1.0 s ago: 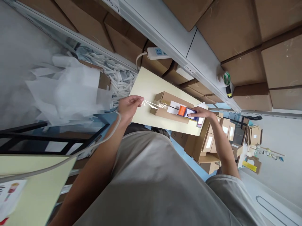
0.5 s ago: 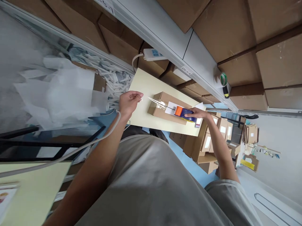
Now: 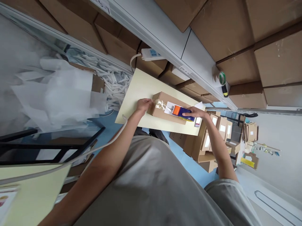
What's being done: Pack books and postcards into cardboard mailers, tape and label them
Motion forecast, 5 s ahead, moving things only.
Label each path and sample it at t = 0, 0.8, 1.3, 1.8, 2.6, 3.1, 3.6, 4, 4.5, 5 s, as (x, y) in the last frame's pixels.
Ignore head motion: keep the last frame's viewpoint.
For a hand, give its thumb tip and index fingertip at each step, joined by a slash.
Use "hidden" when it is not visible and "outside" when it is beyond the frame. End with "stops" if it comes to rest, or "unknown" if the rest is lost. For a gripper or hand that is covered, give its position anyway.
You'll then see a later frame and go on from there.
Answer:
brown cardboard mailer box: (171, 109) (176, 111) (177, 111) (177, 111) (176, 112) (173, 111) (171, 108) (164, 101) (161, 98) (161, 98)
orange and blue tape dispenser: (183, 113) (204, 119) (198, 119) (190, 116) stops
left hand: (154, 99)/(152, 101) (160, 104)/(156, 99) unknown
right hand: (180, 116)/(184, 117) (202, 123)/(205, 122) (194, 121)/(197, 121) (185, 117)/(185, 115) (180, 110)/(186, 109) (185, 112)/(185, 111) (178, 125)/(178, 122) (179, 119)/(180, 114) (191, 106)/(191, 105) (184, 120)/(186, 118)

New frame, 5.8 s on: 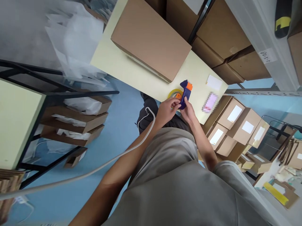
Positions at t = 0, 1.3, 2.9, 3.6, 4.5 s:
brown cardboard mailer box: (151, 41) (151, 41) (152, 39) (159, 50) (158, 58)
orange and blue tape dispenser: (182, 95) (179, 111) (183, 97) (190, 108) (166, 89)
left hand: (180, 104)/(180, 103) (165, 100)/(164, 102) (167, 66)/(160, 58) (162, 74)/(153, 64) (159, 56)/(150, 37)
right hand: (185, 95)/(176, 99) (178, 117)/(182, 115) (177, 102)/(183, 102) (183, 111)/(187, 111) (161, 96)/(163, 91)

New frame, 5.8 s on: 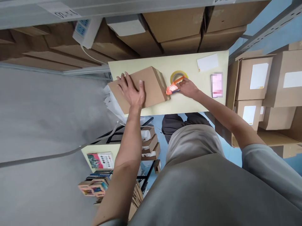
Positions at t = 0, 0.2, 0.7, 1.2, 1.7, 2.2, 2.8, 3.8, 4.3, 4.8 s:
brown cardboard mailer box: (139, 89) (131, 87) (133, 87) (141, 90) (143, 91) (142, 92) (139, 95) (144, 95) (144, 95) (140, 94)
orange and blue tape dispenser: (176, 83) (165, 100) (192, 98) (185, 82) (183, 82) (183, 83) (181, 82) outside outside outside
left hand: (142, 81)/(127, 72) (153, 80)/(134, 70) (157, 89)/(141, 74) (169, 98)/(157, 81) (169, 100)/(158, 83) (166, 96)/(158, 83) (161, 94)/(157, 81) (83, 52)/(66, 30) (114, 88)/(113, 84) (105, 80)/(124, 87)
right hand: (177, 89)/(175, 85) (169, 102)/(166, 100) (189, 104)/(191, 98) (179, 87)/(183, 83) (181, 88)/(184, 80) (171, 99)/(167, 97) (182, 89)/(182, 83) outside (166, 93)/(173, 87) (149, 121)/(156, 113)

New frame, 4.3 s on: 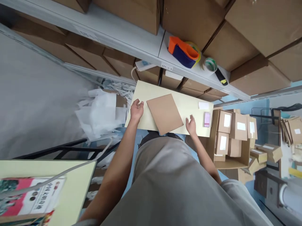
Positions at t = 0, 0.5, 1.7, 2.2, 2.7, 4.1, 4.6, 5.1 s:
brown cardboard mailer box: (165, 114) (168, 112) (169, 113) (172, 110) stops
left hand: (143, 102)/(140, 99) (147, 97)/(152, 104) (157, 120)/(155, 113) unknown
right hand: (186, 116)/(188, 114) (165, 134)/(169, 129) (181, 124)/(182, 118) (189, 112)/(186, 114) (196, 110)/(197, 109) (208, 103)/(207, 103) unknown

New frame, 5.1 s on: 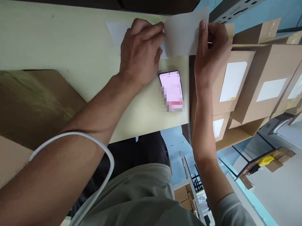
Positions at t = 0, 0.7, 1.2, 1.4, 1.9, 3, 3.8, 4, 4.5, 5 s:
white shipping label with yellow corner: (185, 33) (187, 39) (183, 37) (184, 39) (159, 64) hidden hidden hidden hidden hidden
folded stack of white labels: (134, 38) (137, 40) (134, 39) (135, 39) (135, 47) stops
left hand: (164, 60)/(173, 43) (169, 57)/(172, 38) (162, 56)/(172, 40) (164, 53)/(168, 36) unknown
right hand: (211, 10)/(199, 33) (209, 24)/(202, 44) (201, 23)/(193, 38) (205, 30)/(199, 43) (155, 107)/(158, 99) unknown

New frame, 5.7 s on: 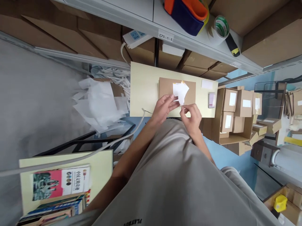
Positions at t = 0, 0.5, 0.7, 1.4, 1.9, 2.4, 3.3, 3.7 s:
white shipping label with yellow corner: (181, 93) (184, 95) (186, 98) (179, 96) (177, 93) stops
left hand: (175, 95)/(174, 98) (182, 95)/(178, 97) (185, 98)/(179, 100) (176, 94)/(174, 96) (171, 91)/(172, 93) (171, 90)/(172, 93) (171, 90)/(171, 92) (172, 92)/(170, 91)
right hand: (183, 107)/(181, 109) (182, 110)/(180, 110) (192, 102)/(190, 103) (184, 95)/(184, 98) (182, 92)/(182, 95) (183, 90)/(182, 95) (181, 91)/(181, 94) (182, 92)/(183, 90)

